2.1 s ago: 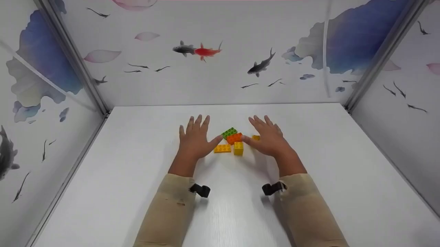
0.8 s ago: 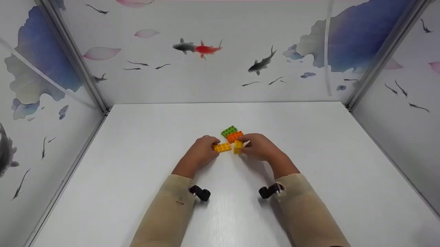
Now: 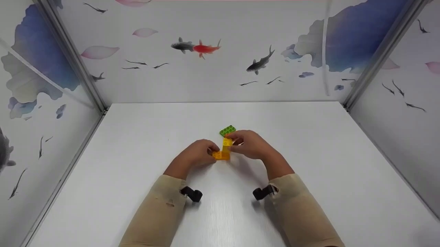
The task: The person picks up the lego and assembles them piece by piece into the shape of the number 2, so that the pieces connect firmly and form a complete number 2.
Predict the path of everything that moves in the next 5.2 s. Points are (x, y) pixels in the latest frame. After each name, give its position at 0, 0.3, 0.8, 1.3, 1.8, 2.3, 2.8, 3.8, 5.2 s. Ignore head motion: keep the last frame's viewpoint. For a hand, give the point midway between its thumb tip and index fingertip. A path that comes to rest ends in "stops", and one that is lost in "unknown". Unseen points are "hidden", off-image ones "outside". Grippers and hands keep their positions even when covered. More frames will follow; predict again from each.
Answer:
tall yellow lego block: (227, 145) (221, 148) (216, 154) stops
right hand: (230, 145) (225, 148) (221, 154) (219, 154) (219, 154) (219, 155) (218, 155) (227, 145) (239, 138)

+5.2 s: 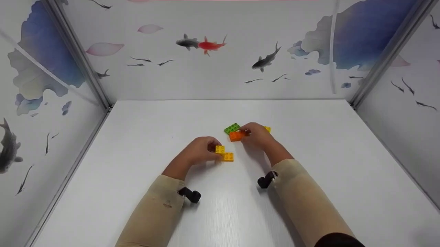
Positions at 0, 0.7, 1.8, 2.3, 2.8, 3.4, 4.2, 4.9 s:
orange lego brick: (238, 136) (239, 136) (228, 141) (227, 144) stops
right hand: (244, 136) (245, 135) (234, 143) (232, 146) stops

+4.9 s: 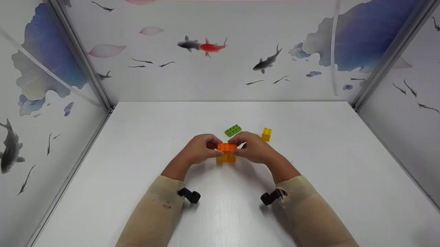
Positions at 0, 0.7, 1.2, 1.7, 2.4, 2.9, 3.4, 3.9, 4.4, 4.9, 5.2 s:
tall yellow lego block: (267, 134) (267, 134) (267, 134) (267, 134) (267, 135) (266, 134) (255, 131) (243, 133) (235, 140) stops
right hand: (233, 149) (234, 150) (240, 143) (264, 129) (272, 131) (271, 131) (260, 128) (248, 132) (239, 137) stops

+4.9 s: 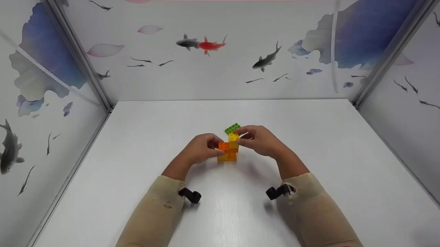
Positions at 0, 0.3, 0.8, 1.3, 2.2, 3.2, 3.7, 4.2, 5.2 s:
right hand: (238, 139) (237, 139) (237, 139) (237, 140) (237, 140) (245, 132) (241, 129) (237, 129) (242, 127)

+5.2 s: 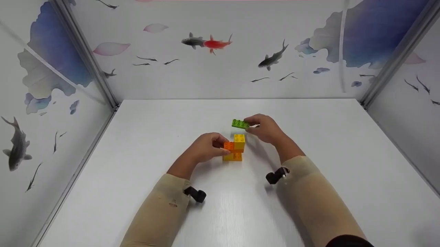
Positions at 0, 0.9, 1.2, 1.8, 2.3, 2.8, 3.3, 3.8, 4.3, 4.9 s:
flat green lego plate: (241, 124) (240, 126) (237, 128) (235, 135) stops
right hand: (248, 126) (247, 129) (244, 131) (243, 137) (242, 138) (241, 138) (241, 138) (242, 138) (242, 138) (245, 141)

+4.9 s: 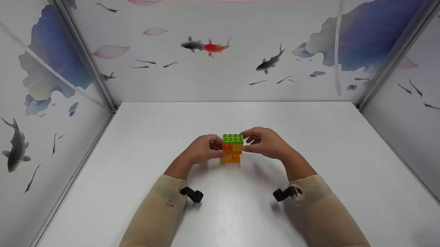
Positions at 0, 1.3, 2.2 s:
tall yellow lego block: (226, 157) (227, 154) (227, 147)
orange lego brick: (231, 150) (232, 145) (232, 139)
tall yellow lego block: (237, 147) (238, 139) (237, 131)
flat green lego plate: (232, 138) (233, 130) (232, 125)
left hand: (229, 151) (229, 143) (226, 138)

